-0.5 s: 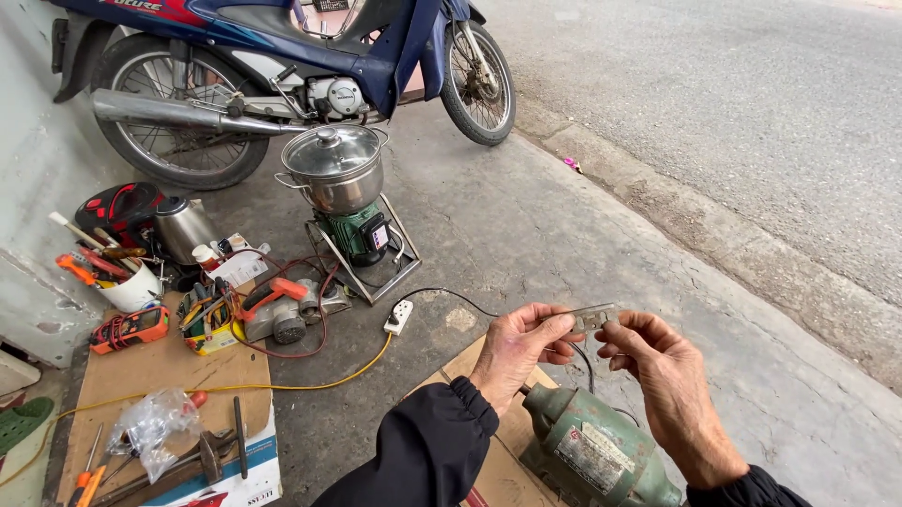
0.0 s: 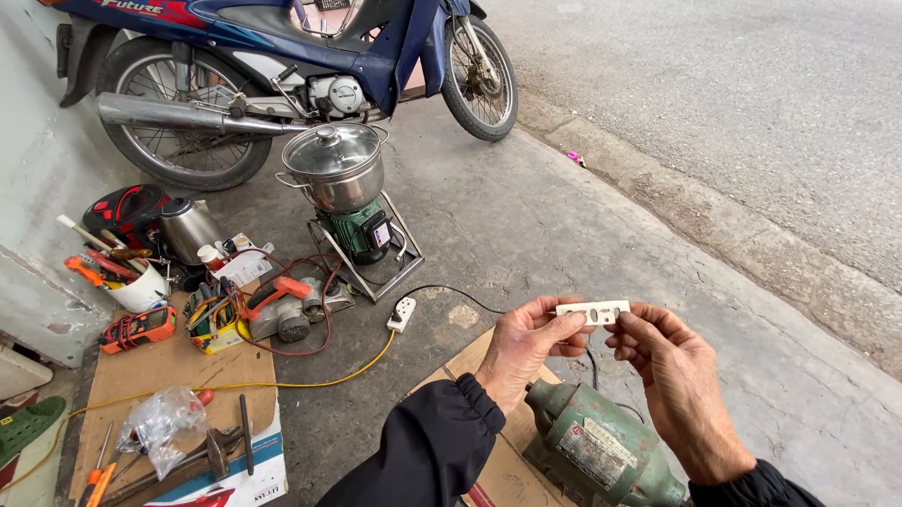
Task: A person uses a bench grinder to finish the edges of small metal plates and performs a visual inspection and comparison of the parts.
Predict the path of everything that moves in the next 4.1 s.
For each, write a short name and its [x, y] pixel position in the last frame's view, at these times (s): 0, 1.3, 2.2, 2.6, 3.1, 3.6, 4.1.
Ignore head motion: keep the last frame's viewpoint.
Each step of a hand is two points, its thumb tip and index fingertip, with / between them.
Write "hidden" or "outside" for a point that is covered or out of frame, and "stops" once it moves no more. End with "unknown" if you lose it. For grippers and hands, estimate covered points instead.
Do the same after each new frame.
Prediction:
small slotted metal plate: [593, 313] [590, 305] [584, 307] [585, 309] [574, 329] [570, 341] [563, 343]
left hand: [579, 318]/[582, 304] [568, 306]/[571, 292] [559, 303]/[564, 296] [564, 307]/[566, 299] [567, 322]/[561, 326] [572, 321]/[566, 329] [561, 313]/[566, 330]
right hand: [625, 317]/[623, 312] [617, 312]/[619, 307] [613, 311]/[611, 310] [613, 313]/[609, 314] [599, 320]/[596, 318] [597, 327]/[591, 324] [592, 329]/[586, 326]

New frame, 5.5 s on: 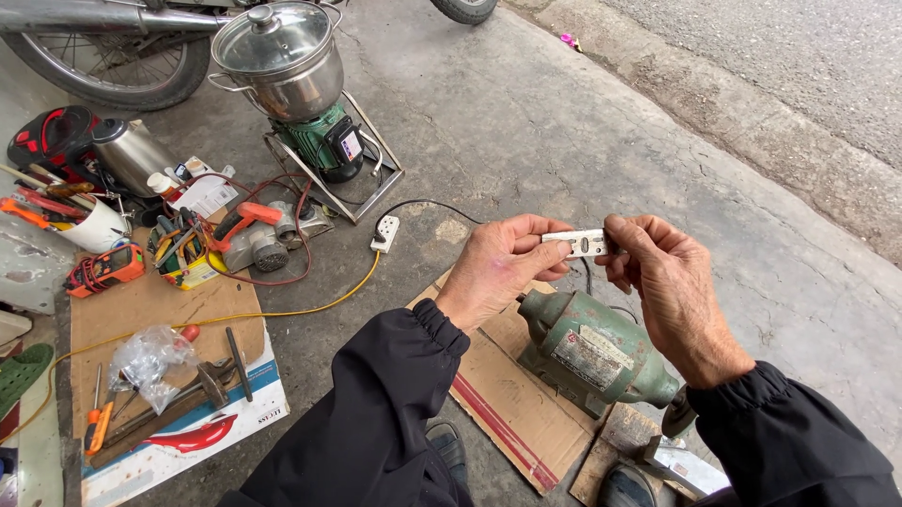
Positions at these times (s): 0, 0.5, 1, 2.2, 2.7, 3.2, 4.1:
small slotted metal plate: [575, 244] [571, 233] [569, 234] [566, 234] [566, 234] [566, 235] [553, 230]
left hand: [566, 244]/[567, 230] [554, 235]/[551, 220] [553, 234]/[548, 220] [549, 233]/[546, 214] [547, 232]/[545, 214] [545, 231]/[545, 213] [539, 232]/[539, 213]
right hand: [612, 221]/[607, 235] [632, 221]/[608, 225] [619, 226]/[604, 226] [621, 230]/[598, 228] [614, 230]/[597, 228] [614, 232]/[595, 229] [572, 241]/[576, 224]

